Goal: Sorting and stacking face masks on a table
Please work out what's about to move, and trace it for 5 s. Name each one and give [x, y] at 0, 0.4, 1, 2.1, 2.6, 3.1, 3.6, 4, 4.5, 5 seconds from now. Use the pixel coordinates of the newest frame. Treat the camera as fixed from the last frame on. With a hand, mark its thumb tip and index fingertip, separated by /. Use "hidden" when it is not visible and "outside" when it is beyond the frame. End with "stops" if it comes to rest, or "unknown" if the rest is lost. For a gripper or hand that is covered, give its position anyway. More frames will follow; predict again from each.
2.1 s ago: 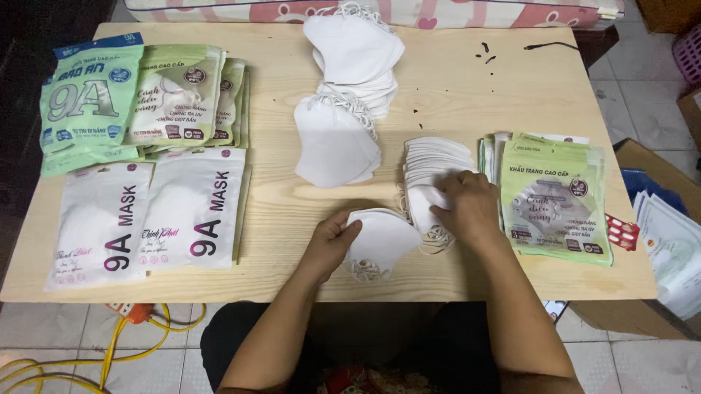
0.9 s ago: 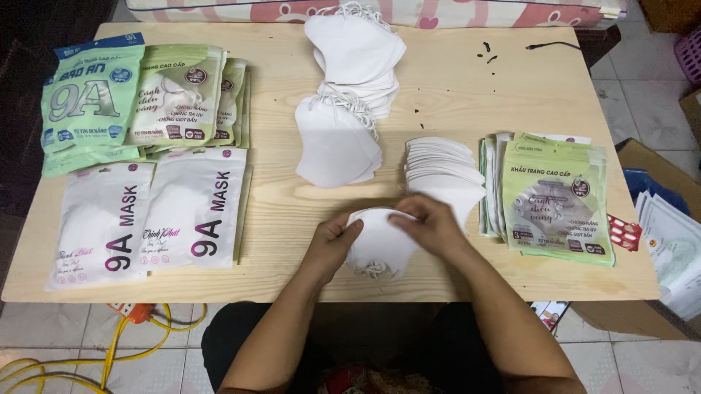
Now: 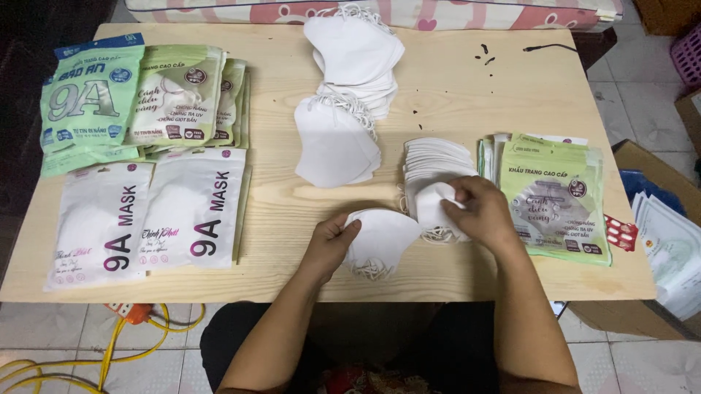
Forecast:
white face mask: [436, 206] [442, 201] [386, 247] hidden hidden hidden hidden hidden hidden hidden
white face mask: hidden hidden [448, 200] [432, 204] [444, 227] [390, 239] [411, 237] [388, 242] hidden hidden
left hand: [359, 221]/[367, 214] [357, 222]/[365, 214] [360, 222]/[371, 217] [357, 229]/[371, 222] [355, 215]/[364, 216] [359, 219]/[369, 227] [357, 221]/[365, 227] [364, 225]/[372, 232] [364, 223]/[370, 229] [362, 221]/[367, 228]
right hand: [444, 203]/[450, 186] [464, 189]/[469, 182] [388, 228]/[387, 223] [449, 193]/[455, 182] [468, 211]/[472, 197] [398, 225]/[398, 211] [422, 215]/[422, 207] [395, 222]/[395, 216] [438, 200]/[443, 176] [446, 192]/[452, 182]

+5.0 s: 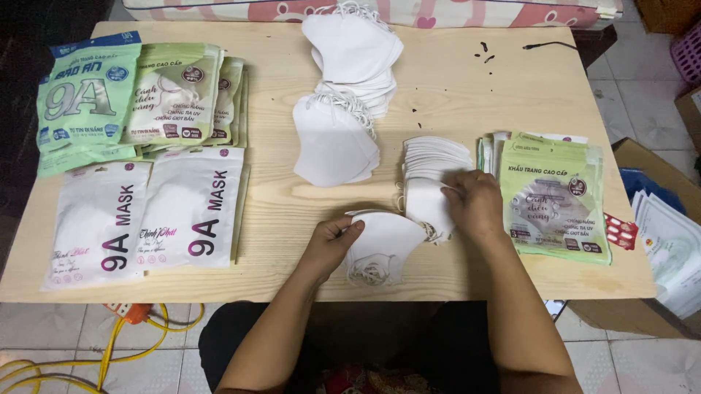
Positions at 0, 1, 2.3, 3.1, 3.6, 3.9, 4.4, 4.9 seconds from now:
stack of white face masks: [383, 244] [368, 244] [382, 243] [382, 244] [381, 244] [369, 248] [380, 250] [383, 245]
white face mask: [429, 202] [410, 231] [385, 239] hidden hidden hidden hidden hidden
white face mask: hidden hidden [426, 200] [426, 200] [443, 200] [407, 238] [386, 243] hidden
left hand: [360, 221]/[366, 227] [353, 219]/[363, 226] [360, 225]/[366, 227] [363, 224]/[369, 227] [362, 222]/[367, 225] [357, 223]/[365, 224] [367, 225]/[374, 227] [358, 227]/[366, 207]
right hand: [445, 191]/[451, 181] [430, 209]/[431, 201] [438, 199]/[445, 192] [439, 202]/[445, 181] [454, 196]/[467, 182] [414, 231]/[417, 217] [393, 231]/[394, 216] [439, 202]/[449, 178]

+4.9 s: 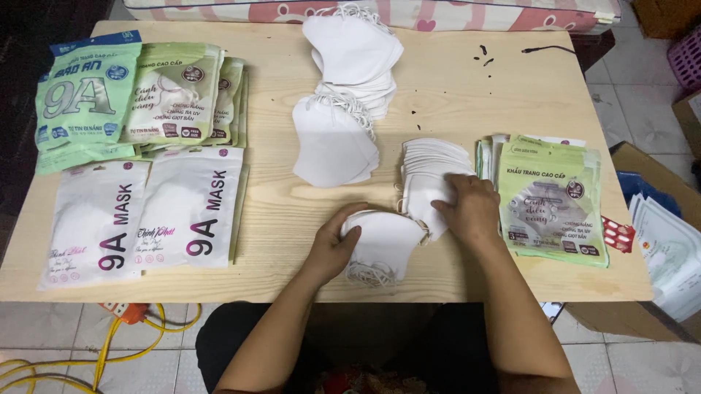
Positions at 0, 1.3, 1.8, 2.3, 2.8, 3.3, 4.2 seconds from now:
white face mask: hidden [425, 197] [436, 197] [392, 238] [389, 238] hidden hidden
white face mask: hidden hidden hidden [434, 185] [434, 185] [429, 190] [392, 228]
left hand: [358, 227]/[366, 207] [359, 224]/[364, 222] [356, 222]/[357, 216] [358, 221]/[371, 215] [348, 219]/[361, 214] stops
right hand: [439, 203]/[448, 179] [432, 199]/[441, 173] [455, 187]/[462, 180] [402, 223]/[402, 213] [436, 186]/[454, 162] [450, 186]/[460, 171] [410, 210]/[412, 201]

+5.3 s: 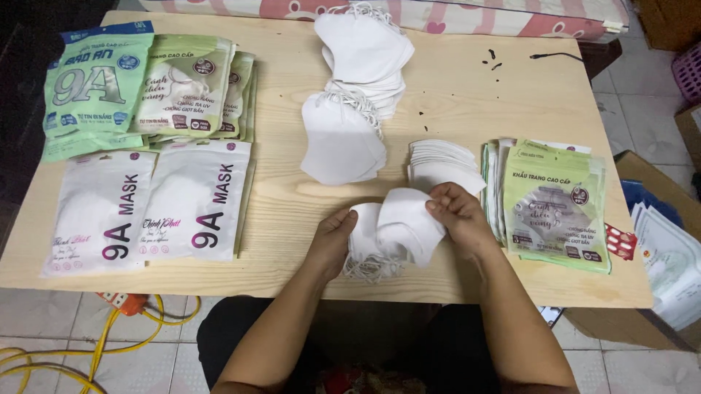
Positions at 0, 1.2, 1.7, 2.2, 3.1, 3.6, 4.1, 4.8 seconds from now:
stack of white face masks: [370, 241] [382, 239] [382, 240] [382, 240] [375, 245] [383, 243] stops
white face mask: [411, 223] [388, 233] hidden hidden hidden hidden hidden hidden
white face mask: [449, 175] [449, 175] [437, 187] [443, 178] [390, 228] [391, 233] hidden hidden
right hand: [429, 204]/[431, 197] [451, 188]/[474, 159] [463, 184]/[468, 174] [485, 177]/[490, 167] [413, 214]/[413, 209] [416, 216]/[414, 212] [428, 182]/[439, 168] [464, 179]/[470, 171]

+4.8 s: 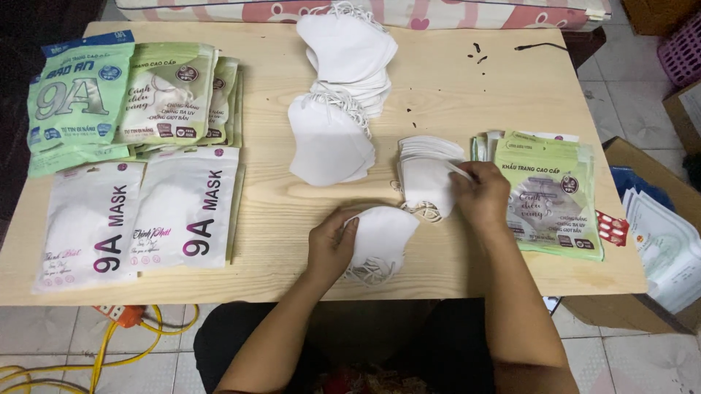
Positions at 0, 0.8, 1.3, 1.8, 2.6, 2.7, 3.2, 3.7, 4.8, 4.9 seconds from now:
white face mask: [428, 183] [447, 178] [399, 225] [388, 230] [389, 232] hidden hidden hidden hidden hidden
white face mask: hidden hidden hidden hidden [434, 168] [434, 168] [429, 176] [434, 189] [386, 233] hidden
right hand: [454, 175]/[460, 167] [478, 170]/[483, 166] [423, 205]/[424, 195] [406, 211]/[408, 203] [404, 204]/[403, 198] [425, 186]/[428, 178] [435, 188]/[459, 158] [454, 179]/[461, 171] [446, 172]/[452, 164] [452, 166]/[455, 162]

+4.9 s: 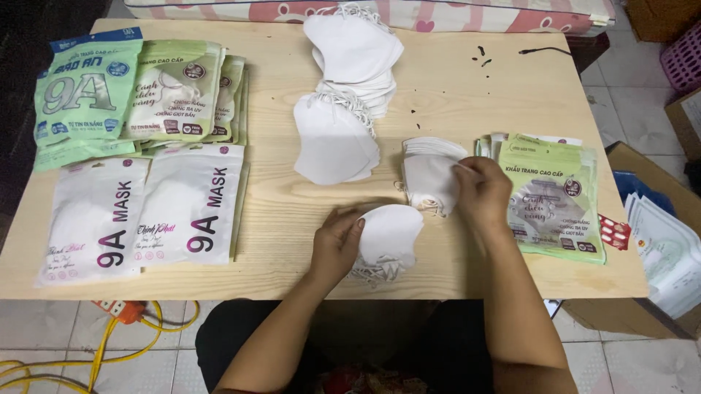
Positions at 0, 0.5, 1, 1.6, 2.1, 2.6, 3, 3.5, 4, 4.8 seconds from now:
stack of white face masks: [387, 238] [377, 247] [385, 238] [382, 237] [376, 244] [378, 248] [370, 247] [424, 184] [423, 173] [427, 172]
white face mask: [432, 181] [399, 225] [391, 227] hidden hidden hidden hidden hidden hidden hidden
white face mask: hidden [430, 175] [430, 175] [426, 183] [412, 220] [380, 237] [304, 197] [366, 237] [373, 245] [364, 240]
white face mask: hidden hidden hidden hidden hidden hidden hidden hidden [437, 172] [377, 231]
left hand: [364, 220]/[372, 213] [357, 214]/[366, 208] [359, 214]/[367, 206] [353, 217]/[363, 214] [354, 222]/[364, 212] [350, 218]/[340, 196] [269, 192]/[273, 186] [344, 211]/[352, 201] [358, 219]/[370, 213] [349, 210]/[365, 210]
right hand: [456, 167]/[459, 163] [420, 203]/[422, 196] [433, 183]/[433, 177] [449, 174]/[454, 168] [434, 199]/[434, 192] [422, 194]/[422, 190] [367, 250]/[370, 201] [434, 191]/[440, 156] [438, 173]/[445, 165] [372, 221]/[381, 221]

